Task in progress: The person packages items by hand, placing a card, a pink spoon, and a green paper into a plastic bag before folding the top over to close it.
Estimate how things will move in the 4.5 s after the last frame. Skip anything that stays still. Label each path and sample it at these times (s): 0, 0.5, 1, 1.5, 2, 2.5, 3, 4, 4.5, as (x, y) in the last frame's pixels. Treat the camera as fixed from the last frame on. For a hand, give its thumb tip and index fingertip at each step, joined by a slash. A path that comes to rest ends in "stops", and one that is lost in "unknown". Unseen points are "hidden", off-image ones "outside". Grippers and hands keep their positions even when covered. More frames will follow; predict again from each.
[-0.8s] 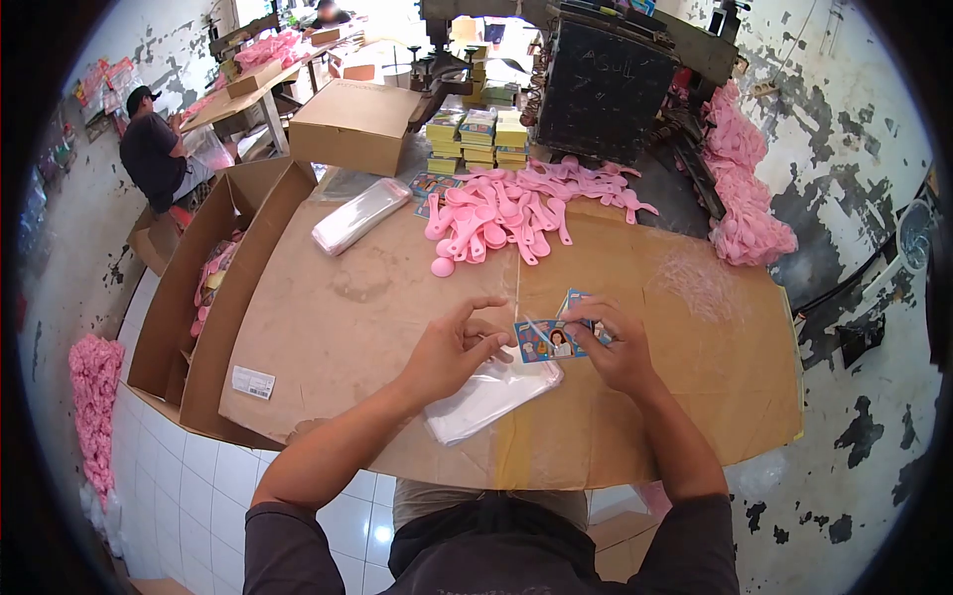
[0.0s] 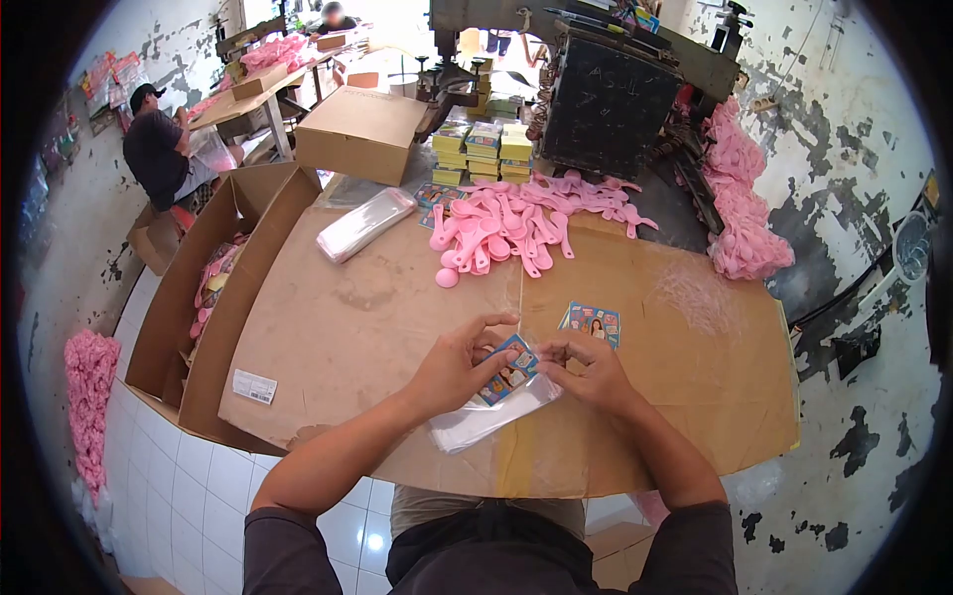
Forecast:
blue printed card with green back: (506, 370) (493, 366) (491, 362) (487, 352) (493, 372) (479, 385) (514, 374) (491, 407) (497, 391)
clear plastic bag: (515, 364) (499, 357) (500, 349) (495, 339) (499, 360) (487, 369) (514, 363) (493, 390) (499, 371)
pink plastic spoon: hidden hidden (533, 271) (557, 277) (525, 304) (489, 369) (518, 358) hidden hidden
left hand: (513, 357)/(513, 321) (504, 346)/(509, 323) (499, 339)/(503, 319) (493, 327)/(493, 302) (500, 335)/(508, 317) (494, 328)/(507, 319) (493, 334)/(500, 301) (497, 356)/(503, 317) (491, 333)/(499, 301)
right hand: (543, 370)/(539, 350) (558, 250)/(556, 238) (546, 271)/(550, 260) (586, 252)/(578, 244) (549, 271)/(542, 250) (536, 308)/(523, 292) (535, 329)/(523, 316) (506, 340)/(505, 312) (697, 289)/(694, 274)

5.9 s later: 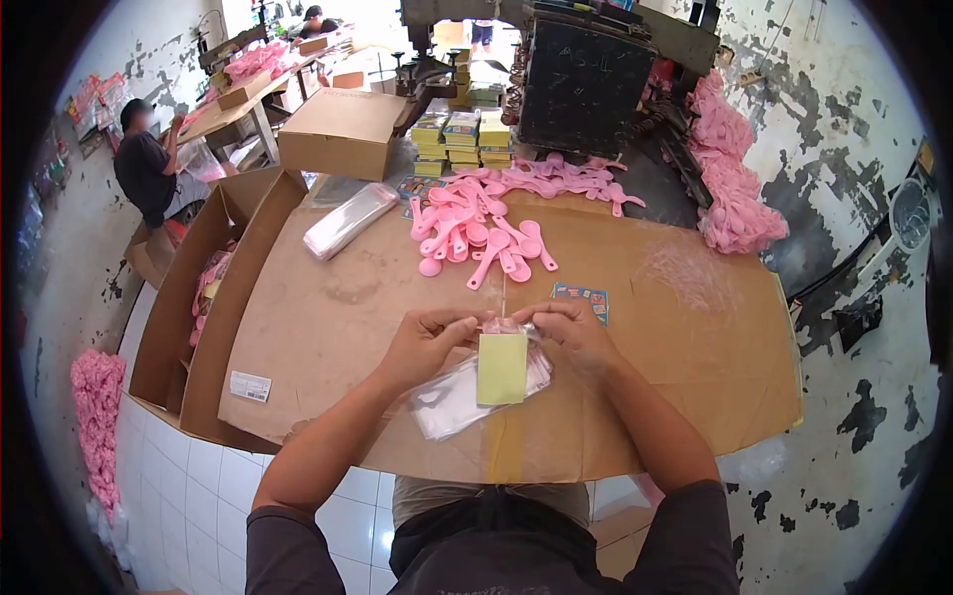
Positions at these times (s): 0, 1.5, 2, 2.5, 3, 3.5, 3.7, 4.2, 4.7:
blue printed card with green back: (502, 367) (489, 322) (488, 325) (488, 333) (487, 333) (480, 334) (480, 333) (488, 316) (485, 320)
clear plastic bag: (502, 360) (492, 313) (491, 318) (491, 327) (491, 329) (486, 328) (486, 327) (492, 308) (486, 312)
left hand: (477, 322)/(489, 313) (483, 337)/(478, 292) (482, 341)/(483, 300) (483, 349)/(486, 305) (478, 344)/(484, 313) (477, 342)/(483, 315) (476, 337)/(482, 312) (481, 328)/(478, 294) (458, 306)/(464, 305)
right hand: (529, 320)/(519, 317) (527, 339)/(518, 321) (526, 339)/(515, 327) (523, 340)/(520, 329) (527, 339)/(528, 332) (521, 347)/(516, 342) (522, 349)/(514, 344) (520, 321)/(533, 285) (528, 312)/(524, 290)

